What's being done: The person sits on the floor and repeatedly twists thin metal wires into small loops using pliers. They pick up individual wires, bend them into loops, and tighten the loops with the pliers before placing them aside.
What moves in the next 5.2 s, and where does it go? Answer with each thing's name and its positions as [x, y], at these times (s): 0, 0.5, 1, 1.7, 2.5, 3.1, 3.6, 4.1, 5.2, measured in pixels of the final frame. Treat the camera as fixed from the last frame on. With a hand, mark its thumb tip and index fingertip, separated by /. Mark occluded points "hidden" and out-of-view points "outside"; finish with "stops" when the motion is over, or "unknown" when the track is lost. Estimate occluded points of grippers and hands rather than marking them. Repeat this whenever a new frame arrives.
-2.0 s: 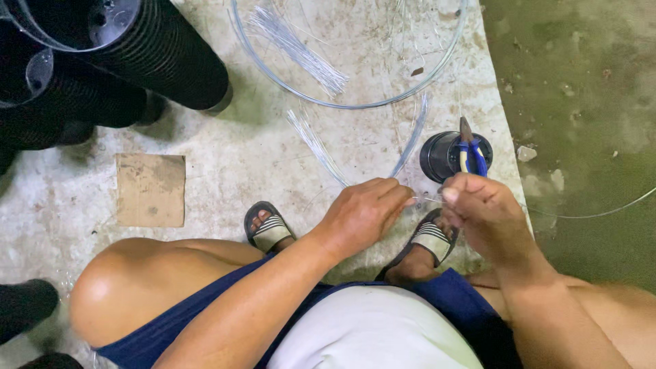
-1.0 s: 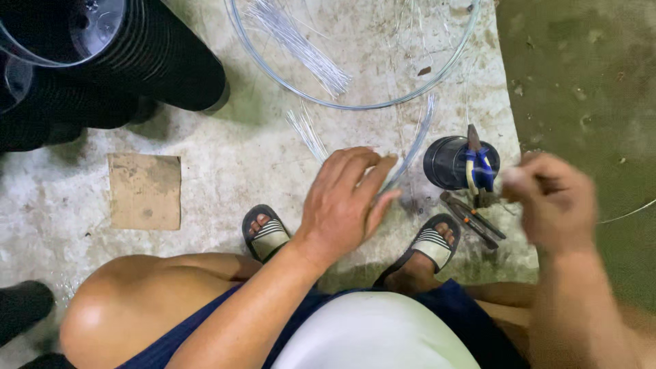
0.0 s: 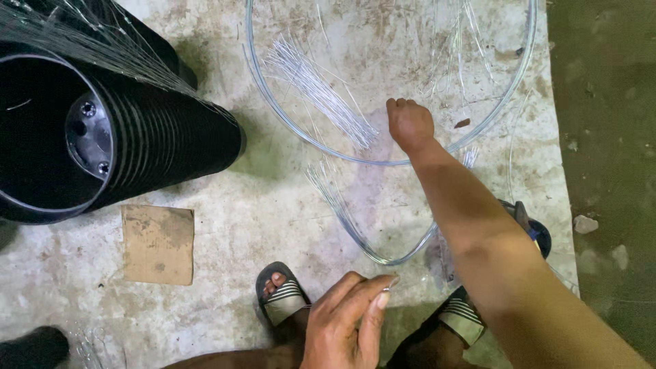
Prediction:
bunch of long thin wires: [391, 285] [385, 296] [405, 328] outside outside outside outside outside outside
short wire hook piece: [391, 103] [417, 158] [537, 260] [467, 360] outside outside outside outside outside
left hand: [380, 295]/[387, 278] [376, 306]/[384, 288] [401, 344]/[412, 323] outside outside outside outside outside outside
right hand: [396, 113]/[395, 111] [414, 158]/[416, 158] [561, 247]/[564, 242] outside/[469, 350] [485, 354]/[482, 352] outside/[480, 366] outside/[479, 362] [473, 368]/[469, 363] [467, 365]/[464, 364]

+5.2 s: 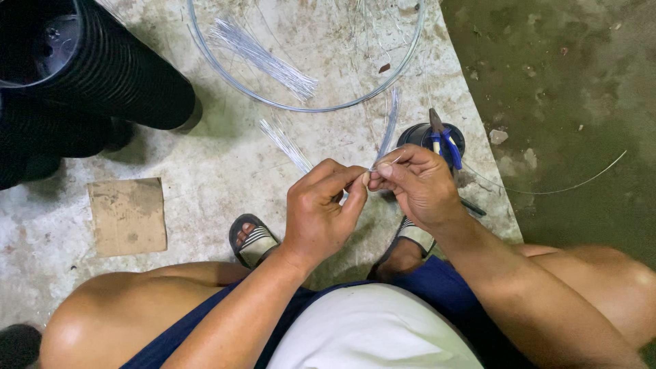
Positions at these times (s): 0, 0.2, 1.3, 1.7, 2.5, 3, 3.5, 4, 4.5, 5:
bunch of long thin wires: [343, 197] [341, 188] [292, 221] [336, 186] [282, 210] [338, 197] [285, 212] [285, 225] [275, 205] [280, 217]
short wire hook piece: [383, 164] [371, 172] [399, 190] [383, 163] [388, 198] [382, 171] [374, 193] [393, 191] [374, 182] [375, 190]
left hand: [363, 183]/[365, 172] [362, 178]/[363, 169] [372, 202]/[378, 192] [359, 177]/[363, 167] [371, 207]/[377, 198] [360, 186]/[364, 176] [364, 207]/[367, 196] [367, 203]/[372, 193] [356, 195]/[361, 180] [363, 195]/[365, 190]
right hand: [389, 168]/[385, 165] [377, 174]/[378, 168] [388, 188]/[384, 188] [382, 180]/[376, 176] [394, 191]/[392, 185] [379, 187]/[374, 186] [381, 193]/[386, 188] [387, 194]/[381, 198] [373, 192]/[371, 199] [380, 199]/[381, 185]

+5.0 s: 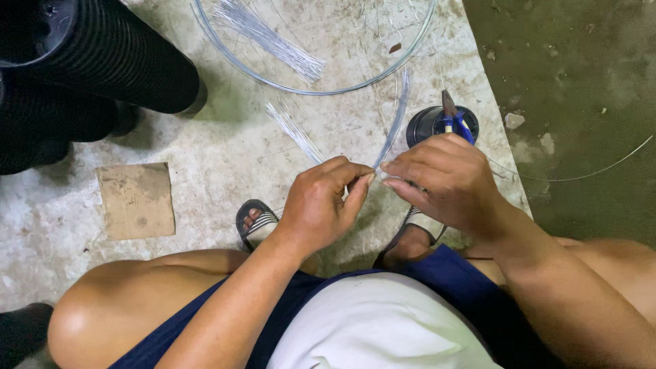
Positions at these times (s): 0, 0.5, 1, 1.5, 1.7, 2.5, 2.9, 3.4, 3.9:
bunch of long thin wires: [282, 204] [283, 198] [282, 190] [276, 191] [274, 189] [282, 190] [285, 185] [380, 106] [364, 93]
short wire hook piece: [380, 175] [387, 186] [397, 190] [389, 180] [390, 181] [391, 199] [386, 196] [384, 166] [351, 165]
left hand: [368, 181]/[369, 176] [372, 198]/[379, 183] [371, 199]/[382, 189] [366, 194]/[374, 179] [365, 198]/[376, 182] [370, 213]/[386, 198] [371, 203]/[372, 197] [378, 182]/[373, 154] [357, 170]/[353, 164]
right hand: [385, 185]/[386, 170] [393, 181]/[388, 183] [396, 183]/[393, 190] [389, 186]/[389, 174] [388, 188]/[389, 179] [393, 210]/[398, 215] [391, 201]/[394, 194] [389, 158]/[384, 158] [412, 130]/[414, 127]

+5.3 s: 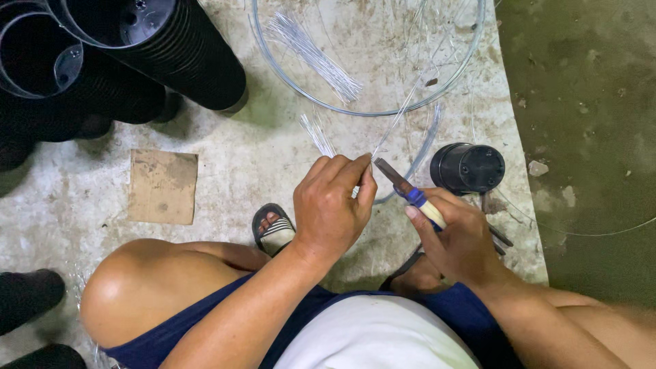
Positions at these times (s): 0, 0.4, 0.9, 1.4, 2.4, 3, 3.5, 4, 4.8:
bunch of long thin wires: [415, 90] [423, 95] [428, 97] [440, 104] [440, 103] [439, 106] [442, 100] [444, 100] [440, 106]
left hand: [370, 170]/[370, 157] [372, 173]/[372, 155] [370, 172]/[371, 156] [378, 169]/[381, 168] [377, 171]/[380, 174] [376, 167]/[383, 171] [373, 165]/[382, 172] [372, 166]/[381, 172] [374, 169]/[370, 159]

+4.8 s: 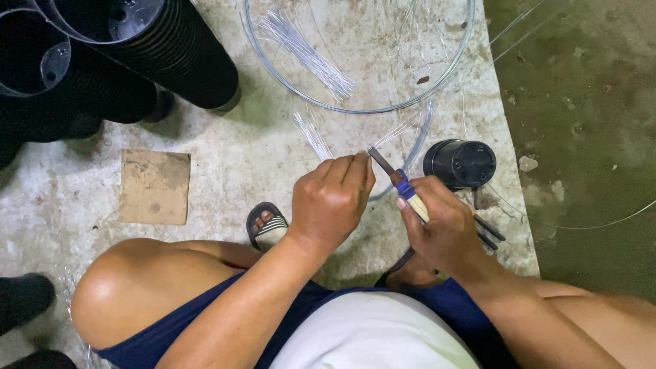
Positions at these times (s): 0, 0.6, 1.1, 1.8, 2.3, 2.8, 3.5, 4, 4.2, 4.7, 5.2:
blue and cream handled pliers: [402, 186] [402, 189] [406, 190] [407, 191] [405, 191] [404, 190] [410, 194] [411, 194] [412, 195] [414, 186] [487, 145]
bunch of long thin wires: [433, 100] [431, 99] [436, 98] [433, 97] [426, 94] [411, 87] [415, 93] [426, 95] [427, 95] [416, 85] [395, 87]
short wire hook piece: [364, 163] [364, 163] [367, 165] [366, 170] [365, 171] [366, 170] [366, 190] [370, 193] [371, 193] [370, 189] [376, 182]
left hand: [368, 165]/[364, 154] [368, 167]/[365, 157] [371, 166]/[370, 158] [372, 164]/[377, 166] [370, 162]/[378, 166] [369, 160]/[377, 169] [370, 169]/[384, 179] [368, 173]/[383, 181] [370, 175]/[385, 183] [370, 167]/[383, 176] [381, 173]/[384, 170]
right hand: [401, 203]/[403, 190] [398, 208]/[396, 193] [400, 206]/[398, 195] [400, 205]/[402, 193] [401, 204]/[403, 194] [396, 211]/[393, 198] [405, 206]/[403, 197] [403, 208]/[398, 200] [404, 206]/[402, 193] [407, 198]/[404, 188] [474, 158]/[492, 158]

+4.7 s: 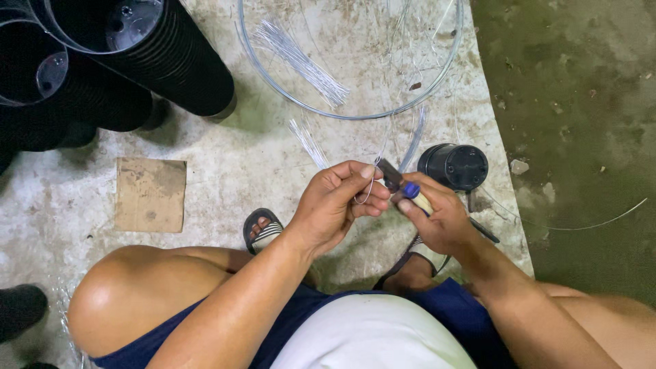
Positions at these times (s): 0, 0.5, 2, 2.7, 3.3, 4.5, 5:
blue and cream handled pliers: [408, 189] [478, 149] [471, 168] stops
bunch of long thin wires: [408, 90] [388, 92] [363, 100] [330, 114] [333, 124] [347, 147] [407, 45]
short wire hook piece: [366, 192] [371, 185] [380, 206] [370, 204] [358, 209] [379, 211] [426, 70]
left hand: [366, 171]/[378, 179] [376, 176]/[379, 173] [380, 178]/[381, 176] [349, 156]/[353, 157] [345, 159]/[347, 160] [325, 137]/[285, 109] [334, 139]/[298, 104]
right hand: [402, 200]/[398, 190] [466, 161]/[483, 161] [396, 196]/[392, 201] [381, 214]/[375, 220] [368, 218]/[361, 214] [383, 216]/[381, 218] [427, 75]/[431, 73]

